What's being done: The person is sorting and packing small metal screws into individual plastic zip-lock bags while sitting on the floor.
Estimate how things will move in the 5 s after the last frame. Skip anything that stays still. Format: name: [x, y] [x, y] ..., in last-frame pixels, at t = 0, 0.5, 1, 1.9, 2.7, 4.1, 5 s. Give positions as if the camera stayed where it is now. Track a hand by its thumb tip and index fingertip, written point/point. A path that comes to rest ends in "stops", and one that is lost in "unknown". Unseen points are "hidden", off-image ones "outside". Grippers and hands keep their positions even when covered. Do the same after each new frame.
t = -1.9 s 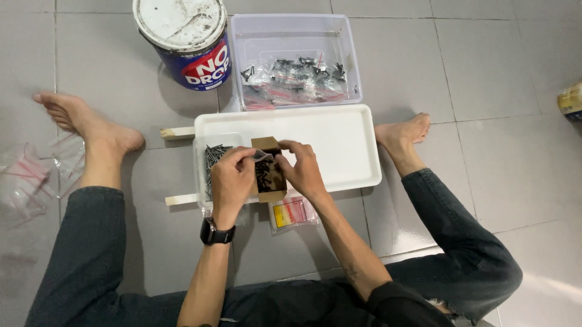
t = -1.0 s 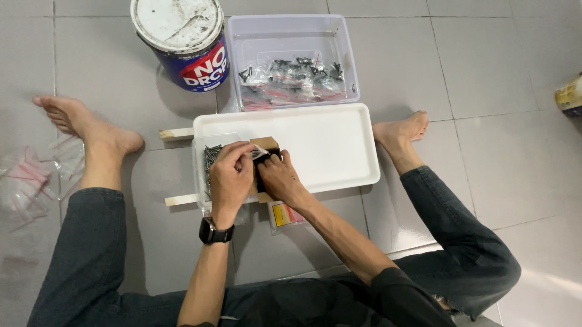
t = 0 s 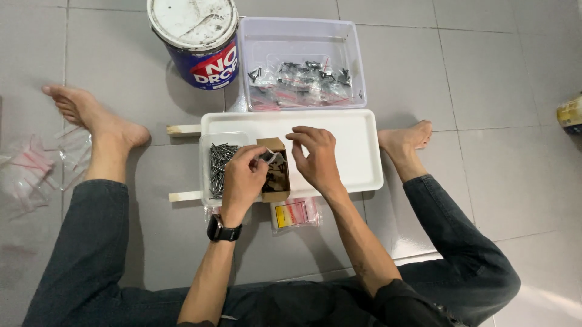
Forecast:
small clear zip-lock bag: [268, 158] [264, 147] [263, 145] [264, 147] [246, 145] [273, 158] [265, 153]
left hand: [263, 161]/[266, 150] [247, 152]/[251, 143] [249, 149]/[251, 137] [251, 156]/[254, 141] [241, 149]/[239, 139] [271, 160]/[279, 148] [260, 157]/[267, 145]
right hand: [296, 144]/[286, 138] [275, 178]/[274, 171] [281, 169]/[285, 165] [273, 183]/[279, 169] [272, 181]/[274, 176] [286, 155]/[277, 150] [279, 179]/[280, 171]

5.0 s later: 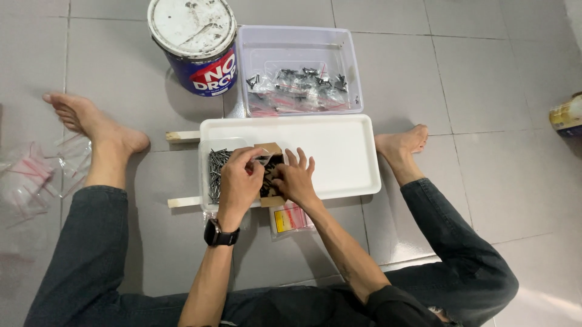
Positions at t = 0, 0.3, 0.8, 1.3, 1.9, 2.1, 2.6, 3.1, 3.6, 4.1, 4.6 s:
small clear zip-lock bag: [262, 159] [269, 159] [261, 155] [256, 154] [276, 167] [279, 168] [292, 161] [293, 163] [299, 155] [301, 153] [302, 158]
left hand: [257, 163]/[264, 150] [262, 163]/[269, 150] [255, 160]/[260, 146] [254, 157]/[257, 143] [272, 170]/[278, 159] [272, 170]/[281, 162] [293, 182]/[291, 169] [293, 185]/[291, 172] [291, 173]/[285, 154] [294, 174]/[285, 155] [291, 170]/[289, 161]
right hand: [276, 184]/[278, 176] [280, 159]/[282, 151] [284, 165]/[283, 160] [275, 180]/[278, 175] [299, 168]/[284, 153] [284, 176]/[281, 163] [303, 153]/[300, 146] [310, 150]/[306, 152] [318, 147]/[313, 148] stops

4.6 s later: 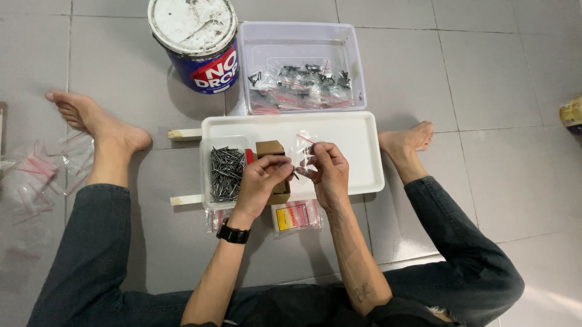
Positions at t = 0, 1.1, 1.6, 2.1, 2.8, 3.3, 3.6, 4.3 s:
small clear zip-lock bag: [302, 156] [289, 169] [288, 170] [288, 170] [294, 155] hidden hidden hidden
left hand: [291, 169]/[289, 160] [291, 163]/[290, 162] [284, 164]/[282, 163] [281, 168]/[281, 167] [255, 155]/[259, 154] [220, 145]/[223, 142] [218, 159]/[222, 150] [203, 159]/[204, 158]
right hand: [319, 146]/[316, 148] [292, 164]/[290, 163] [296, 167]/[294, 165] [293, 171]/[298, 168] [299, 150]/[299, 146] [320, 148]/[316, 139] [295, 177]/[296, 176] [234, 226]/[229, 220]

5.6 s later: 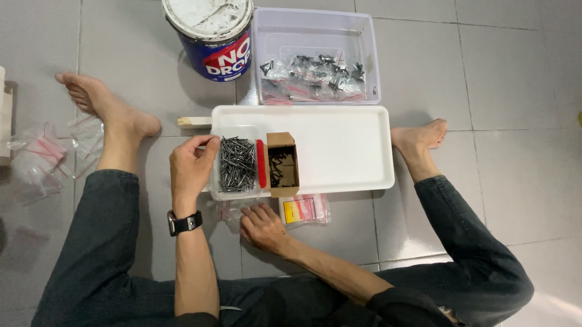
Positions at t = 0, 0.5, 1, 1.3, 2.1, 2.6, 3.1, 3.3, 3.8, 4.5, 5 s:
small clear zip-lock bag: [238, 211] [291, 183] [297, 171] [292, 157] [300, 156] [299, 165] stops
left hand: [215, 143]/[217, 140] [273, 162]/[279, 146] [280, 173]/[283, 169] [288, 166]/[285, 161] [290, 161]/[291, 156] [289, 156]/[292, 150] [285, 154]/[286, 149] [286, 157]/[287, 151] [293, 159]/[292, 156] [291, 166]/[296, 163] [287, 171]/[293, 161]
right hand: [236, 223]/[244, 217] [305, 184]/[306, 180] [297, 167]/[295, 151] [295, 162]/[306, 154] [302, 165]/[301, 156] [290, 172]/[296, 157] [292, 166]/[301, 156] [298, 168]/[301, 159] [298, 160]/[300, 158] [293, 168]/[292, 155] [293, 168]/[292, 157]

